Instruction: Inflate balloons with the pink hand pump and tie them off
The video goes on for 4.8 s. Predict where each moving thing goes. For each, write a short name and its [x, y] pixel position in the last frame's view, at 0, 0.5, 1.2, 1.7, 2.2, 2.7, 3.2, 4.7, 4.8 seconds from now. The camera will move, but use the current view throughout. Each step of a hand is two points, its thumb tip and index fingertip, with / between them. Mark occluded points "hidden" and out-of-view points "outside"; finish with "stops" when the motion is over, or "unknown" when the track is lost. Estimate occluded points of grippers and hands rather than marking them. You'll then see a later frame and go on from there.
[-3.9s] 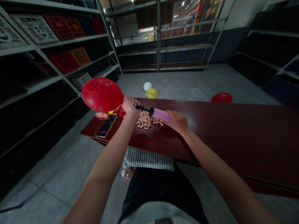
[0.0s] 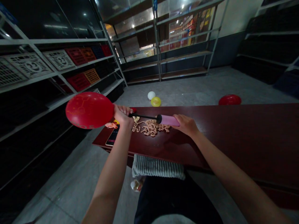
red printed balloon: [90, 110] [106, 56] [140, 77] [109, 107] [84, 75] [142, 50] [130, 89] [149, 65] [145, 73]
pink hand pump: [164, 120] [177, 110] [180, 110] [167, 118] [169, 113] [182, 107] [172, 113] [179, 110] [178, 111]
left hand: [114, 101]/[121, 112] [132, 63]/[139, 81] [159, 81]/[163, 96] [128, 102]/[133, 111] [116, 78]/[124, 92] [167, 63]/[170, 80] [147, 89]/[153, 100] [166, 76]/[168, 89] [164, 80]/[167, 92]
right hand: [172, 124]/[173, 117] [175, 120]/[179, 113] [179, 117]/[183, 111] [174, 123]/[175, 116] [173, 122]/[175, 114] [178, 118]/[183, 112] [174, 120]/[178, 114] [176, 118]/[180, 114] [176, 119]/[180, 114]

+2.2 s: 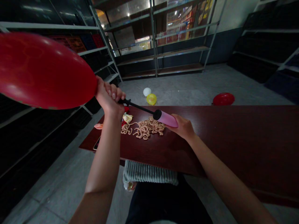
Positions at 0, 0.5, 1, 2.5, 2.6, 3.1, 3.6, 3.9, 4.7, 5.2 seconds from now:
red printed balloon: [44, 72] [127, 40] [117, 88] [139, 60] [134, 70] [103, 101] [67, 115] [63, 68] [119, 80] [90, 120]
pink hand pump: [163, 117] [177, 110] [166, 115] [174, 112] [173, 113] [160, 120] [154, 125] [161, 117] [169, 114] [156, 125]
left hand: [97, 75]/[107, 94] [161, 58]/[163, 79] [139, 88]/[145, 101] [160, 73]/[162, 89] [157, 78]/[161, 92] [127, 97]/[133, 108] [100, 105]/[104, 116] [98, 70]/[108, 89] [144, 84]/[150, 97] [115, 110]/[120, 119]
right hand: [167, 125]/[169, 116] [173, 120]/[178, 113] [168, 123]/[172, 115] [170, 120]/[175, 116] [170, 121]/[175, 116] [165, 125]/[168, 118] [162, 130]/[163, 121] [163, 127]/[167, 118] [169, 122]/[173, 114] [164, 129]/[164, 120]

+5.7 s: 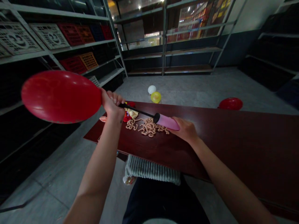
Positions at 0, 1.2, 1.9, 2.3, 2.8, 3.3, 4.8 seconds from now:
red printed balloon: [63, 97] [116, 92] [50, 101] [103, 36] [142, 59] [104, 99] [140, 77]
pink hand pump: [162, 120] [168, 117] [157, 124] [175, 113] [178, 111] [165, 119] [181, 112]
left hand: [99, 85]/[110, 100] [141, 94]/[144, 103] [95, 90]/[105, 105] [139, 37]/[147, 67] [166, 72]/[167, 89] [129, 95]/[134, 106] [161, 82]/[165, 94]
right hand: [168, 128]/[171, 119] [172, 124]/[175, 117] [165, 132]/[165, 121] [172, 125]/[175, 117] [174, 121]/[178, 115] [170, 127]/[172, 117] [180, 120]/[185, 113]

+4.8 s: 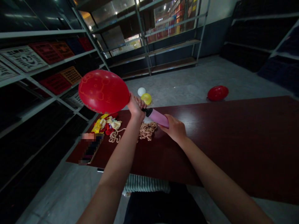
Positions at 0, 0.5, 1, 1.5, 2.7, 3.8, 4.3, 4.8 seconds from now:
red printed balloon: [104, 91] [77, 122] [34, 136] [58, 83] [53, 130] [105, 61] [81, 107] [29, 126]
pink hand pump: [156, 117] [145, 127] [137, 131] [154, 117] [142, 130] [160, 114] [146, 125] [139, 132]
left hand: [129, 91]/[136, 103] [103, 109]/[113, 116] [70, 116]/[81, 124] [106, 80]/[119, 95] [92, 117]/[94, 125] [141, 80]/[146, 93] [113, 106]/[115, 114] [77, 114]/[82, 123]
right hand: [159, 124]/[163, 116] [156, 130]/[156, 123] [151, 133]/[151, 125] [161, 124]/[164, 117] [156, 131]/[155, 124] [160, 122]/[166, 117] [154, 129]/[156, 121] [152, 133]/[152, 125]

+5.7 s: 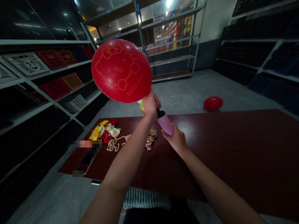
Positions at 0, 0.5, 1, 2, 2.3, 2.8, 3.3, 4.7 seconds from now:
red printed balloon: [121, 71] [87, 105] [22, 157] [78, 131] [76, 144] [35, 166] [2, 172] [27, 156]
pink hand pump: [164, 122] [151, 130] [141, 141] [150, 138] [146, 139] [140, 147] [143, 144] [142, 142]
left hand: [152, 85]/[155, 101] [117, 105]/[123, 117] [75, 133]/[82, 145] [114, 122]/[125, 134] [107, 126]/[117, 138] [76, 141]/[87, 151] [63, 135]/[80, 146] [75, 132]/[92, 143]
right hand: [163, 130]/[168, 125] [158, 135]/[161, 128] [155, 141]/[154, 133] [158, 140]/[161, 133] [156, 141]/[159, 134] [153, 146]/[155, 136] [156, 143]/[160, 135] [154, 142]/[158, 135]

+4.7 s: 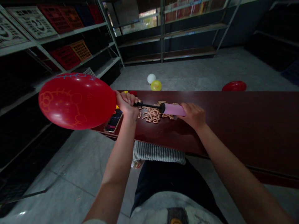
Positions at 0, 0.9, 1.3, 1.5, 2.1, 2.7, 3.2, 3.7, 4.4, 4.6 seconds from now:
red printed balloon: [78, 101] [125, 26] [123, 52] [115, 65] [73, 86] [97, 22] [137, 34] [105, 84] [56, 68] [74, 48]
pink hand pump: [169, 109] [189, 97] [183, 99] [177, 103] [168, 109] [185, 98] [187, 96] [171, 106] [168, 107] [175, 102]
left hand: [111, 89]/[125, 102] [161, 44]/[168, 69] [159, 64]/[165, 81] [148, 74]/[154, 89] [114, 82]/[122, 97] [135, 25]/[145, 57] [169, 57]/[174, 76] [135, 80]/[142, 93] [110, 71]/[117, 88] [117, 49]/[126, 71]
right hand: [177, 113]/[181, 106] [185, 108]/[192, 102] [183, 108]/[188, 103] [180, 111]/[185, 105] [176, 114]/[180, 107] [183, 109]/[188, 103] [185, 107]/[191, 101] [178, 113]/[181, 106] [175, 114]/[179, 106] [178, 112]/[183, 105]

